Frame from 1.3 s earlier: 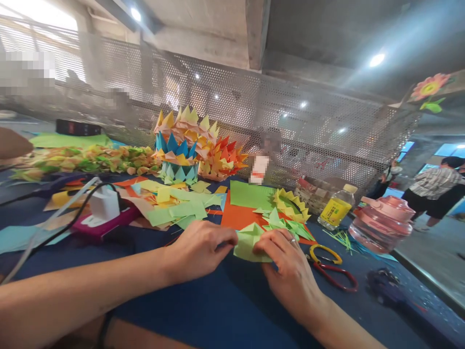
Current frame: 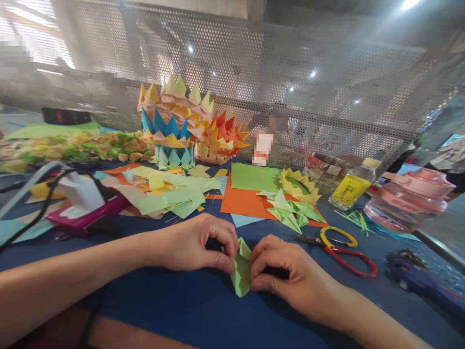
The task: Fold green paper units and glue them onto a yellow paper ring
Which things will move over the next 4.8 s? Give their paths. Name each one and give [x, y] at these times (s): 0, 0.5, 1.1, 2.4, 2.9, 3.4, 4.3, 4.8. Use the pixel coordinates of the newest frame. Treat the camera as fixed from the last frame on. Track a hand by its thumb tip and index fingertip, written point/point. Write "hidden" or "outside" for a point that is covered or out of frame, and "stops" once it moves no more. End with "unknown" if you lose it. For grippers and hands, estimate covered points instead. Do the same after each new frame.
light green folded paper unit: [241, 269] [239, 268] [237, 267] [236, 261] [237, 261] [238, 265] [238, 275] [246, 238]
right hand: [249, 281]/[253, 288] [245, 266]/[250, 273] [244, 265]/[248, 273] [247, 262]/[248, 260] [259, 258]/[247, 260] [259, 260]/[248, 262] [263, 263]/[254, 264] [268, 240]/[266, 229]

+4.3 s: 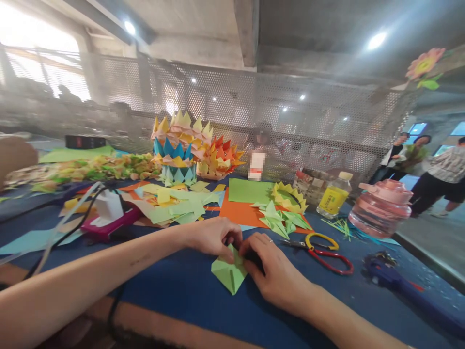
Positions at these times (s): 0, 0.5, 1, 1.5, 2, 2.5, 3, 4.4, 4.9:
light green folded paper unit: [230, 270] [237, 238] [241, 241] [238, 244] [239, 248] [238, 249] [231, 257] stops
left hand: [233, 263]/[237, 252] [241, 230]/[231, 231] [244, 237]/[238, 234] [245, 240]/[239, 240] [243, 243]/[237, 237] [240, 247]/[239, 242] [224, 246]/[239, 231] unknown
right hand: [252, 260]/[243, 260] [253, 238]/[252, 230] [247, 244]/[250, 231] [250, 250]/[254, 252] [251, 259]/[246, 254] [248, 262]/[238, 261] [251, 265]/[242, 278] [240, 263]/[232, 271] [237, 262]/[236, 269]

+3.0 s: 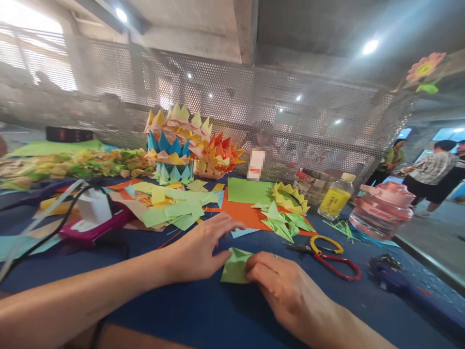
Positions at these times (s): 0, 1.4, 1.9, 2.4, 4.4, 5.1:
right hand: [259, 275]/[250, 290] [247, 273]/[238, 283] [243, 272]/[242, 280] [242, 265]/[246, 277] [257, 261]/[251, 261] [250, 267]/[251, 262]

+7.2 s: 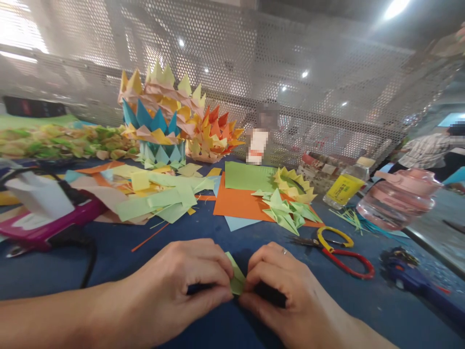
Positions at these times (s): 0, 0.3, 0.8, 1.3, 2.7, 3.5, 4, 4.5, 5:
light green folded paper unit: [235, 276] [234, 276] [234, 276] [231, 277] [227, 273] [229, 276] [235, 285] [229, 260] [236, 265]
left hand: [230, 286]/[235, 303] [221, 275]/[215, 291] [220, 271]/[211, 283] [214, 266]/[222, 269] [201, 300]/[204, 311] [194, 302]/[203, 306] [202, 307]/[208, 309] [215, 309]/[223, 319] [189, 284]/[227, 287]
right hand: [242, 291]/[248, 298] [244, 280]/[251, 291] [249, 275]/[255, 288] [251, 276]/[232, 273] [259, 281]/[269, 311] [228, 259]/[218, 247] [229, 266]/[234, 263] [243, 254]/[232, 261] [249, 274]/[235, 263]

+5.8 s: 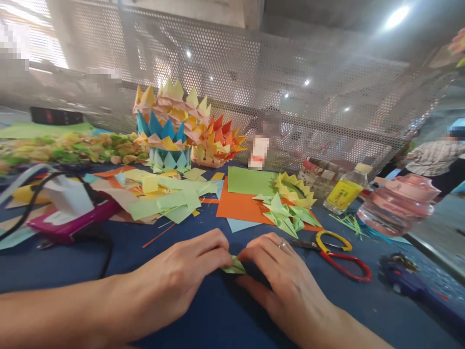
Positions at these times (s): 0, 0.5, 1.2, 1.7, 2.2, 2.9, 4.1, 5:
light green folded paper unit: [234, 266] [231, 270] [232, 270] [231, 270] [228, 271] [232, 270] [235, 283] [233, 286]
left hand: [201, 260]/[229, 275] [220, 277]/[227, 289] [223, 269]/[217, 283] [219, 265]/[215, 278] [214, 266]/[221, 265] [208, 279]/[224, 300] [209, 296]/[227, 314] [193, 331]/[229, 338]
right hand: [239, 274]/[241, 268] [242, 276]/[243, 293] [241, 274]/[248, 286] [242, 273]/[246, 282] [247, 277]/[246, 271] [245, 271]/[236, 267] [242, 287]/[239, 301] [239, 285]/[247, 293]

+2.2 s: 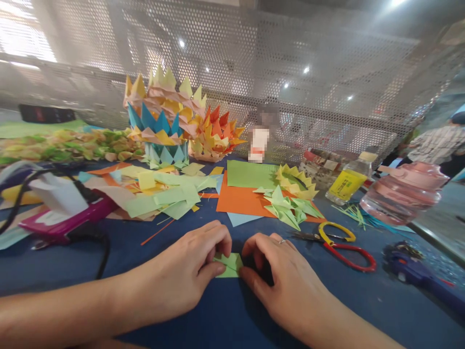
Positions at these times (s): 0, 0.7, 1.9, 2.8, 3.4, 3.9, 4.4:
light green folded paper unit: [230, 266] [234, 265] [237, 278] [235, 281] [235, 279] [236, 274] [237, 274]
left hand: [215, 261]/[222, 260] [209, 274]/[226, 295] [210, 293]/[229, 310] [195, 327]/[232, 334] [206, 328]/[229, 331] unknown
right hand: [249, 270]/[248, 265] [248, 265]/[238, 261] [245, 282]/[242, 296] [241, 279]/[249, 287] [239, 274]/[246, 286] [240, 271]/[246, 285] [244, 270]/[248, 275]

